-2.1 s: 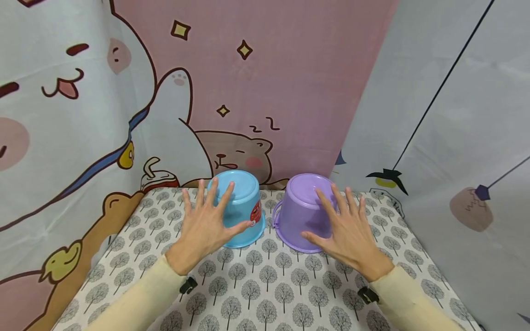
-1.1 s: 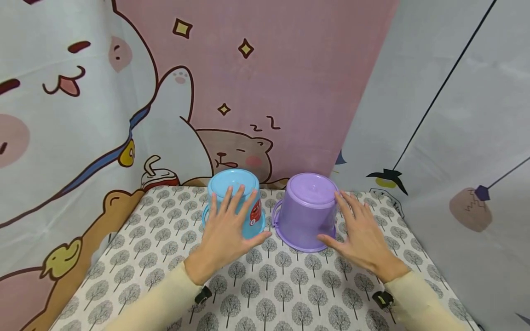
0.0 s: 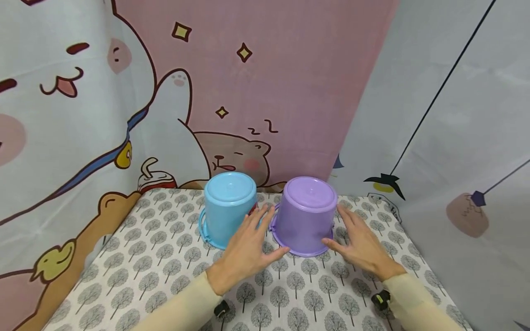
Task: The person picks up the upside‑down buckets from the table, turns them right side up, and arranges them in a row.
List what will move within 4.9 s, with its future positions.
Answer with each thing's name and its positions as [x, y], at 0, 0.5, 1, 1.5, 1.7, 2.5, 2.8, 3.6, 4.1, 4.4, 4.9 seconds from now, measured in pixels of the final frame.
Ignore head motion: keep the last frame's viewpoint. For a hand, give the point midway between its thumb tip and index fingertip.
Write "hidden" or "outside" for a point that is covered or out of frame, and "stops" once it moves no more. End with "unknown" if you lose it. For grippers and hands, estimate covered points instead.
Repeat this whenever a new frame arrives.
right hand: [339, 221] [334, 224] [330, 229] [328, 234] [327, 235] [327, 234] [329, 236] stops

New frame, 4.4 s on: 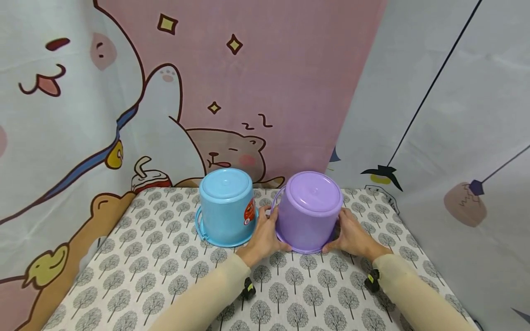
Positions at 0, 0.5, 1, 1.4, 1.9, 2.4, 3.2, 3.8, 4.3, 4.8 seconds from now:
purple plastic bucket: [308, 211] [309, 212] [307, 204] [308, 196] [304, 190] [306, 189] [306, 194] [305, 200] [305, 199] [308, 204]
left hand: [291, 227] [290, 222] [289, 216] [290, 212] [285, 211] [283, 212] [277, 207] [273, 205] [273, 201] [277, 198]
right hand: [333, 228] [331, 230] [336, 225] [342, 219] [345, 215] [347, 213] [349, 212] [348, 211] [348, 209] [350, 204]

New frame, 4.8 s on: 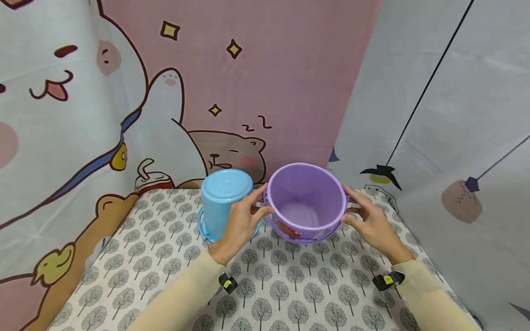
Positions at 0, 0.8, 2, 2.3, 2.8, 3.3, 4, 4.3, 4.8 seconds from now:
left hand: [277, 197] [284, 194] [279, 198] [268, 201] [241, 205] [216, 208] [211, 221] [211, 223] [215, 224]
right hand: [349, 203] [350, 196] [342, 199] [330, 205] [302, 220] [268, 236] [255, 236] [256, 231] [255, 228]

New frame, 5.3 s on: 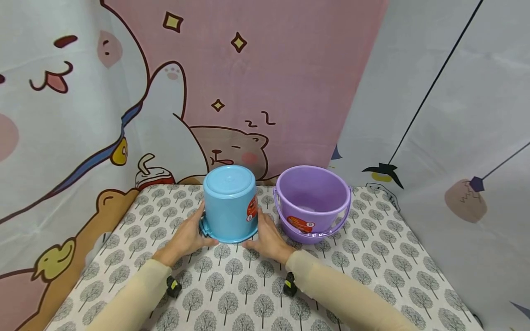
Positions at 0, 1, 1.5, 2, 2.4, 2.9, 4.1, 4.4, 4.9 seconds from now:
light blue plastic bucket: [230, 204] [224, 198] [225, 197] [222, 194] [223, 188] [223, 189] [225, 206] stops
left hand: [216, 220] [208, 218] [207, 218] [205, 216] [202, 216] [196, 210] [197, 216] [193, 215] [190, 211]
right hand: [257, 224] [253, 219] [253, 222] [257, 219] [260, 218] [259, 214] [264, 202] stops

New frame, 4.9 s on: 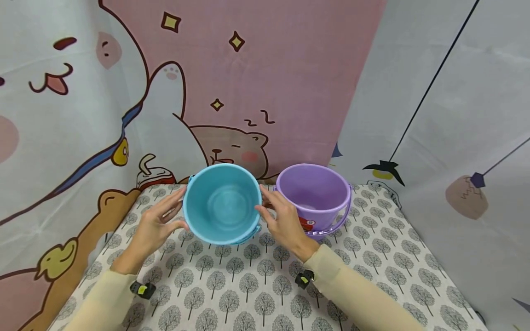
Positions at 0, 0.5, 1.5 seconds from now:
right hand: [264, 198] [258, 199] [252, 190]

